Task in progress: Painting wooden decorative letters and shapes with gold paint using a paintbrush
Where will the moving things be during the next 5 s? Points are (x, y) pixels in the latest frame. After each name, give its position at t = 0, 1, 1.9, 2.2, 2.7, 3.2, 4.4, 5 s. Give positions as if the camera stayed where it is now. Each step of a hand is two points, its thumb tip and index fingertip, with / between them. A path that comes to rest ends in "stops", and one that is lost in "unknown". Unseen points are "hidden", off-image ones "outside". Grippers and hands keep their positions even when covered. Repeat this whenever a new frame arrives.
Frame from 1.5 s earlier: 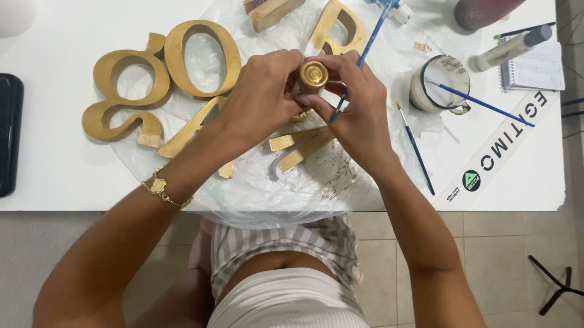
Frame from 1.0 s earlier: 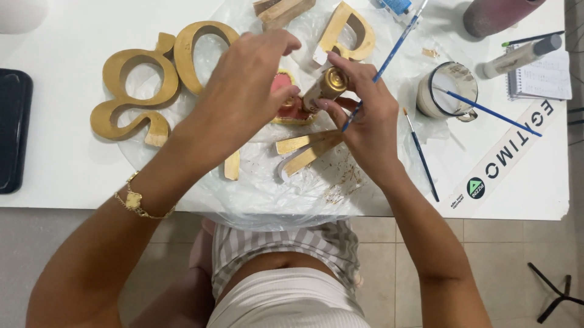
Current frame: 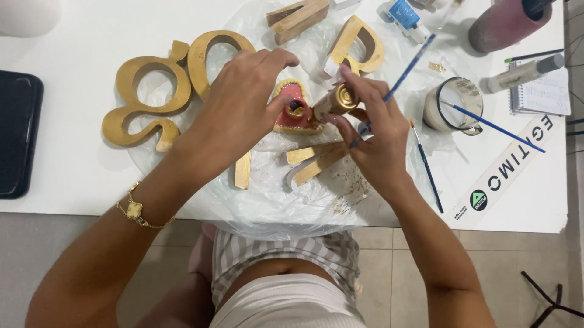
gold paint bottle: (335, 102) (343, 95) (337, 95) (336, 93) (302, 52) (318, 66) (326, 65) (327, 83)
paint-flecked blue paintbrush: (403, 75) (415, 66) (402, 65) (400, 65) (485, 73) (400, 183) (399, 175) (384, 178)
left hand: (294, 94)/(295, 64) (324, 127)/(336, 72) (334, 109)/(328, 88) (333, 113)/(329, 88) (322, 74)/(311, 23) (319, 65)/(316, 36) (335, 72)/(324, 28) (323, 87)/(305, 52)
right hand: (327, 110)/(342, 72) (336, 109)/(356, 69) (327, 102)/(342, 83) (322, 106)/(343, 82) (465, 156)/(466, 74) (417, 203)/(416, 191) (411, 184)/(404, 169) (405, 199)/(391, 187)

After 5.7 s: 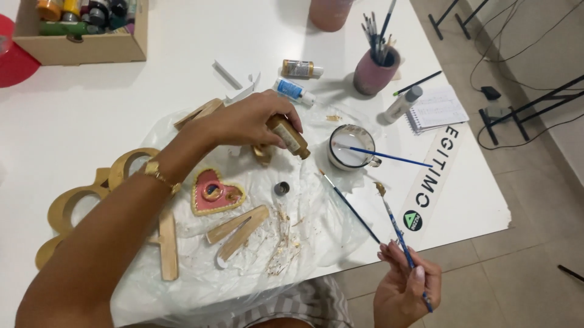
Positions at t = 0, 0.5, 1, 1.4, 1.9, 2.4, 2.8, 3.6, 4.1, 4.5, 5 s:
gold paint bottle: (287, 135) (302, 132) stops
paint-flecked blue paintbrush: (402, 244) (398, 242) (294, 198) (282, 201) (298, 202) (325, 220) (313, 256) (302, 279) (308, 274) (333, 266) (309, 206)
gold and white wooden letter V: (238, 231) (238, 231) (238, 231) (238, 231) (238, 231) (240, 226) (251, 232) (259, 239) (258, 238) (260, 239) (263, 238)
left hand: (283, 147)/(297, 132) (286, 126)/(308, 134) (258, 256)/(266, 236) (240, 290)/(239, 285) (228, 262)/(212, 248) (224, 257)/(204, 242) (232, 264)/(222, 257) (239, 269)/(225, 261) (239, 268)/(224, 259) (239, 268)/(226, 261) (245, 266)/(230, 258)
right hand: (418, 267)/(410, 254) (412, 262)/(402, 250) (311, 199)/(297, 196) (296, 207)/(282, 201) (313, 210)/(301, 200) (345, 228)/(333, 222) (328, 264)/(322, 261) (317, 286)/(312, 283) (319, 286)/(315, 278) (340, 275)/(331, 270) (312, 205)/(305, 212)

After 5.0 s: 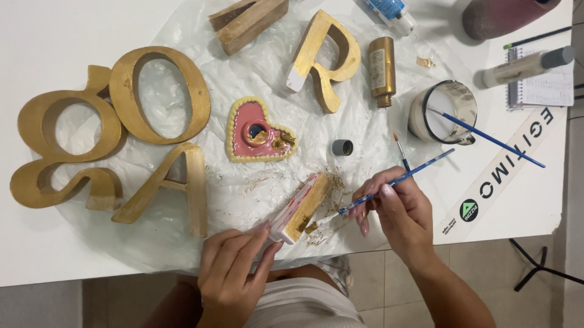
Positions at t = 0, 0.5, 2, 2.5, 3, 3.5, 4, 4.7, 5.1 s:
paint-flecked blue paintbrush: (381, 190) (378, 188) (381, 164) (392, 172) (395, 187) (412, 167) (402, 150) (354, 246) (357, 251)
right hand: (386, 191)/(371, 196) (375, 189)/(361, 197) (375, 170)/(359, 178) (382, 177)/(366, 183) (391, 188)/(372, 193) (402, 170)/(383, 176) (391, 158)/(374, 165) (358, 250)/(355, 246) (357, 253)/(357, 251)

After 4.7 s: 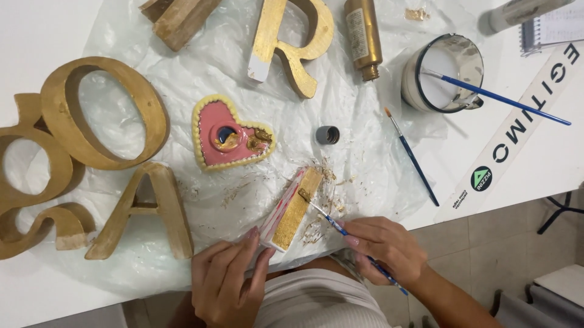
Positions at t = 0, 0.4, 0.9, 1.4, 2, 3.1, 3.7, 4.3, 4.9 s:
paint-flecked blue paintbrush: (352, 241) (356, 246) (354, 237) (411, 211) (419, 218) (416, 236) (398, 248) (391, 273) (389, 293)
right hand: (358, 245)/(353, 242) (357, 249)/(355, 246) (354, 245)/(352, 237) (406, 209)/(383, 197) (383, 208)/(364, 202) (377, 224)/(357, 218) (367, 237)/(345, 229) (363, 259)/(339, 252) (361, 281)/(338, 272)

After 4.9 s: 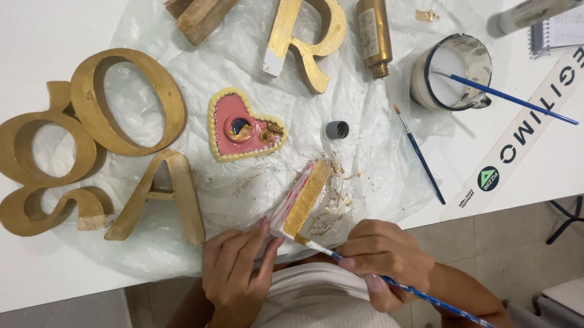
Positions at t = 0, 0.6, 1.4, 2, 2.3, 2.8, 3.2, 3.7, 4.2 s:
paint-flecked blue paintbrush: (394, 282) (397, 283) (411, 274) (405, 180) (410, 171) (416, 175) (404, 159) (396, 129) (406, 127)
right hand: (367, 270)/(345, 261) (366, 268)/(342, 260) (374, 255)/(351, 251) (383, 188)/(364, 198) (387, 177)/(369, 187) (384, 181)/(366, 194) (382, 163)/(361, 176) (375, 137)/(356, 152) (378, 135)/(358, 149)

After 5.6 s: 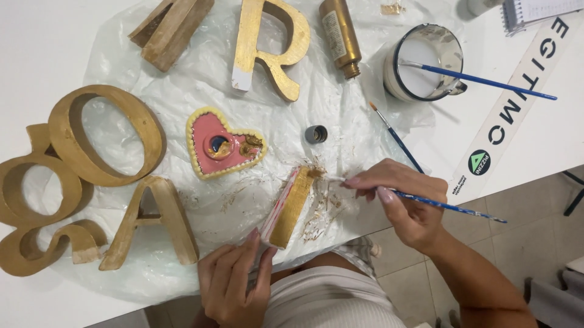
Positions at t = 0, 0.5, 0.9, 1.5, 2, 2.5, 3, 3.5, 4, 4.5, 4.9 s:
paint-flecked blue paintbrush: (406, 196) (401, 196) (414, 197) (371, 229) (362, 226) (400, 222) (403, 193) (402, 191) (414, 205) (394, 205) (405, 207)
right hand: (375, 185)/(350, 182) (374, 186)/(350, 183) (380, 188)/(357, 182) (349, 227)/(347, 209) (349, 229)/(347, 214) (380, 208)/(367, 206) (374, 185)/(354, 181) (372, 184)/(352, 176) (377, 194)/(359, 192) (369, 197)/(349, 194) (373, 196)/(354, 194)

